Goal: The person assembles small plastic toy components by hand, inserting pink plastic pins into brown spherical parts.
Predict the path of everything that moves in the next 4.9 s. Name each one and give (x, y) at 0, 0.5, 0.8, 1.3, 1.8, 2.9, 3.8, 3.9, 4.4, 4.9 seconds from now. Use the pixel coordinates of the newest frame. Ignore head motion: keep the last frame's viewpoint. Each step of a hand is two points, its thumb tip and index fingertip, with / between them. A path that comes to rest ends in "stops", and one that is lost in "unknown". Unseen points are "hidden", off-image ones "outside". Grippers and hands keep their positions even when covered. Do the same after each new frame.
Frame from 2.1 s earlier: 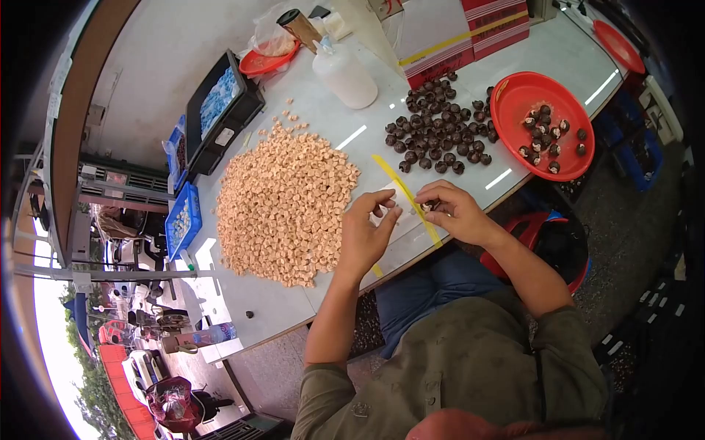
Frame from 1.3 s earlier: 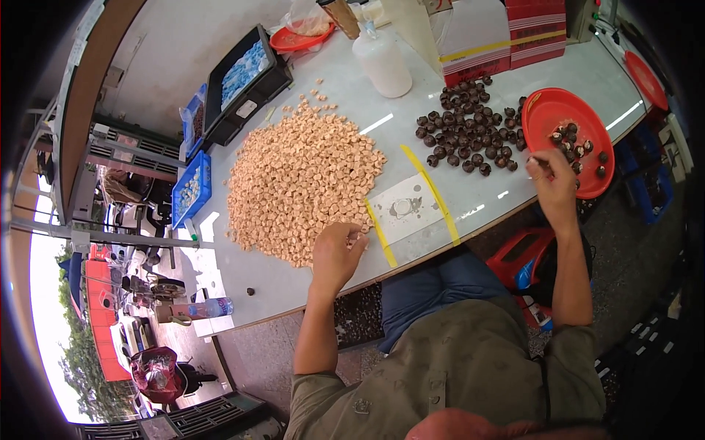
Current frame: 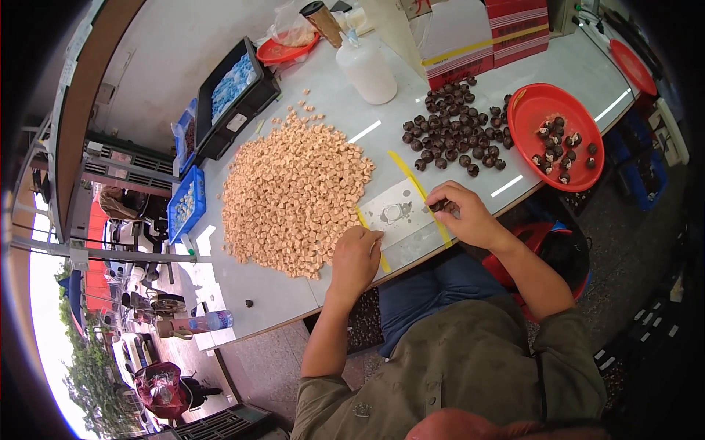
brown plastic ball: (436, 206) (427, 215) (428, 212) (427, 211) (426, 210) (425, 215) (436, 213) (455, 201) (556, 143) hidden
pink plastic pin: hidden (376, 236) (382, 219) (388, 213) hidden (421, 216) (436, 215) (452, 204) hidden hidden
left hand: (380, 242)/(378, 236) (374, 242)/(372, 234) (380, 222)/(377, 215) (385, 217)/(384, 208) (383, 217)/(383, 209) (417, 219)/(417, 209) (367, 218)/(362, 206) (353, 225)/(349, 217) (363, 236)/(355, 233) (378, 237)/(371, 238)
right hand: (437, 215)/(431, 203) (430, 224)/(420, 209) (430, 223)/(420, 207) (429, 222)/(420, 207) (428, 219)/(419, 204) (425, 225)/(420, 202) (433, 219)/(427, 208) (454, 207)/(448, 192) (554, 144)/(562, 134) (467, 182)/(472, 170)

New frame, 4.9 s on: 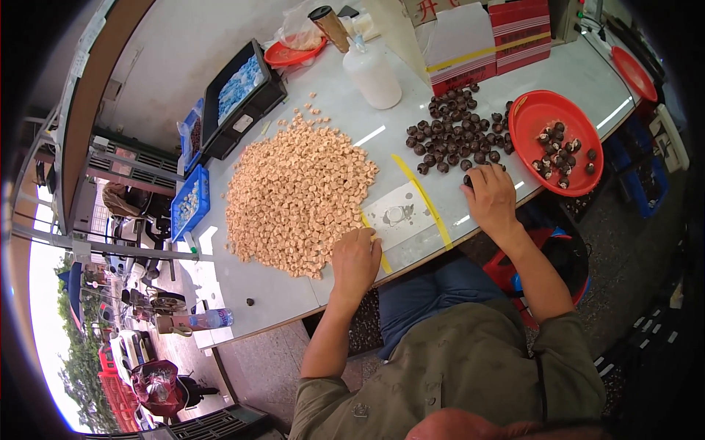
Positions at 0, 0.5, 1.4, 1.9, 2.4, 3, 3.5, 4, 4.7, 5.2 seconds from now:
brown plastic ball: (468, 180) (440, 205) (435, 210) (436, 209) (435, 206) (429, 214) (433, 215) (441, 210) (559, 150) hidden
pink plastic pin: hidden hidden (384, 221) (388, 216) (401, 214) (418, 212) (429, 215) (441, 212) hidden hidden
left hand: (379, 239)/(373, 240) (380, 242)/(377, 239) (383, 225)/(380, 217) (387, 218)/(386, 211) (383, 219)/(384, 210) (415, 216)/(415, 206) (427, 220)/(426, 210) (387, 217)/(380, 204) (368, 237)/(361, 232) (364, 236)/(363, 231)
right hand: (467, 186)/(472, 174) (438, 216)/(431, 199) (434, 219)/(429, 204) (434, 219)/(429, 204) (434, 217)/(430, 200) (431, 225)/(423, 200) (433, 223)/(427, 199) (438, 217)/(434, 205) (559, 148)/(568, 140) (466, 174)/(468, 159)

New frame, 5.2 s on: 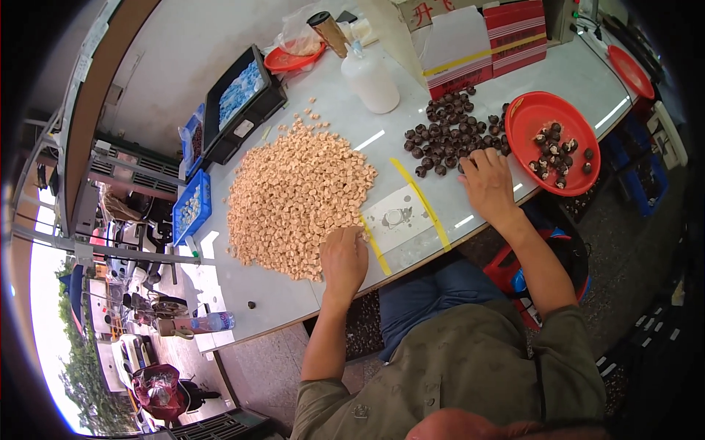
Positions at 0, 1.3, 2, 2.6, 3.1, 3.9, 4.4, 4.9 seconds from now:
brown plastic ball: (463, 167) (434, 215) (434, 214) (431, 215) (428, 217) (439, 217) (511, 169) hidden
pink plastic pin: hidden (383, 223) (389, 218) (392, 216) (422, 214) (439, 219) (509, 168) hidden
left hand: (364, 239)/(362, 234) (381, 226)/(379, 218) (385, 223)/(386, 215) (388, 220)/(389, 212) (418, 219)/(418, 209) (392, 218)/(385, 200) (355, 236)/(349, 229) (363, 228)/(355, 229)
right hand: (464, 177)/(466, 162) (436, 222)/(427, 209) (435, 222)/(428, 208) (433, 226)/(426, 209) (431, 227)/(424, 205) (435, 224)/(431, 213) (508, 172)/(512, 160) (518, 156)/(523, 141)

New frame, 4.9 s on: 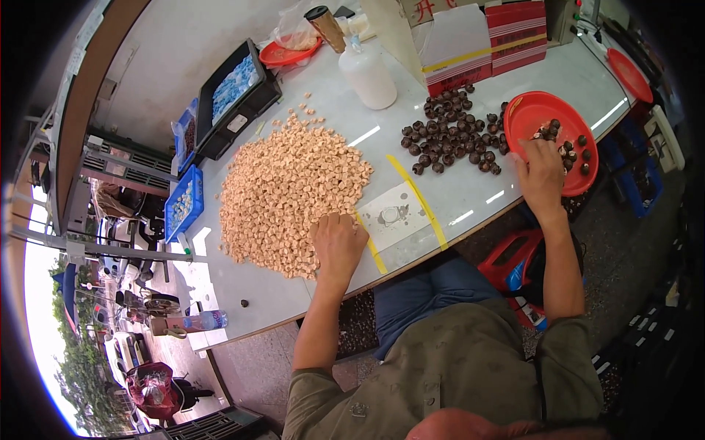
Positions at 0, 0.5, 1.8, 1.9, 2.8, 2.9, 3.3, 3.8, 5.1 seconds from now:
brown plastic ball: (496, 169) (496, 170) (425, 210) (425, 209) (422, 211) (422, 212) (420, 216) (424, 212) (437, 248)
pink plastic pin: hidden hidden (384, 215) (385, 215) (387, 212) (389, 212) (413, 212) (421, 212) (436, 248)
left hand: (359, 225)/(351, 226) (373, 237)/(366, 231) (383, 220)/(382, 211) (383, 219)/(382, 210) (385, 216)/(384, 207) (387, 216)/(387, 207) (409, 216)/(408, 207) (419, 218)/(417, 203) (438, 259)/(438, 234)
right hand: (516, 155)/(522, 140) (497, 176)/(500, 167) (425, 219)/(423, 204) (425, 219)/(422, 203) (425, 221)/(421, 202) (424, 222)/(420, 203) (421, 226)/(418, 203) (426, 222)/(421, 198) (445, 241)/(427, 249)

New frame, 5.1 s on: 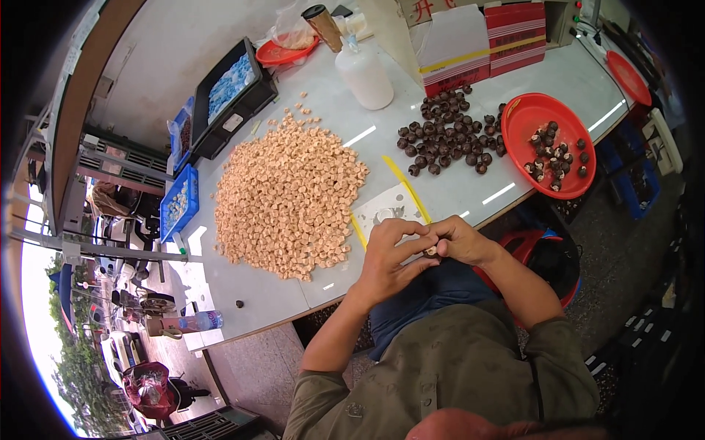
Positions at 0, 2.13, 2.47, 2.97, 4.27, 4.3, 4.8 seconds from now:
brown plastic ball: (481, 168) (479, 169) (467, 181) (424, 217) stops
left hand: (433, 262)/(433, 237) (365, 237)/(360, 228) (362, 239)/(360, 232) (364, 241)/(363, 233) (377, 221)/(378, 213) stops
right hand: (440, 244)/(422, 251) (476, 174)/(482, 160) (463, 189)/(465, 175) (424, 229)/(415, 211) stops

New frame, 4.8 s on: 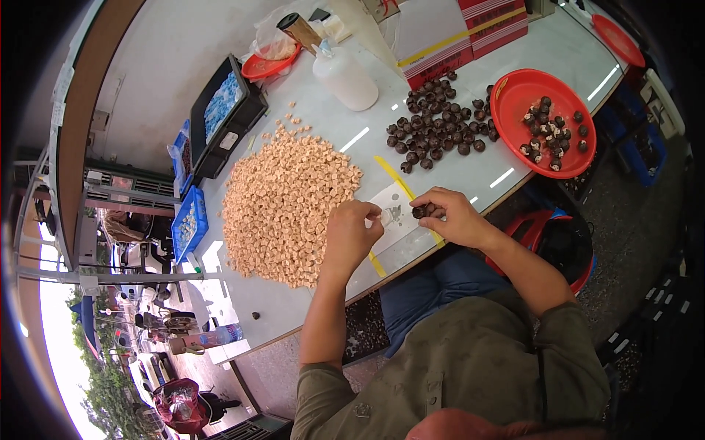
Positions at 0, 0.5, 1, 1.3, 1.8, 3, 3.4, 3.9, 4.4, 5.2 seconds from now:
brown plastic ball: (419, 212) (411, 219) (418, 209) (422, 213) (438, 216) (558, 129) hidden hidden hidden hidden
brown plastic ball: (426, 164) (426, 164) (426, 164) (426, 164) (426, 164) (426, 164) (426, 164) (425, 168) (429, 188) (417, 214)
pink plastic pin: (379, 217) (405, 215) (417, 210) (422, 215) (438, 216) hidden hidden hidden hidden hidden
left hand: (376, 220)/(375, 212) (401, 219)/(401, 209) (403, 217)/(396, 196) (383, 220)/(374, 203) (380, 226)/(372, 211) (354, 222)/(346, 222) (361, 224)/(355, 227) (369, 238)/(364, 243) (362, 240)/(357, 242) (365, 238)/(362, 231)
right hand: (422, 220)/(414, 205) (415, 226)/(407, 204) (420, 221)/(411, 198) (422, 220)/(415, 209) (436, 214)/(419, 205) (551, 124)/(564, 118) (450, 166)/(449, 151) (433, 180)/(427, 167) (433, 195)/(425, 178) (422, 223)/(412, 208)

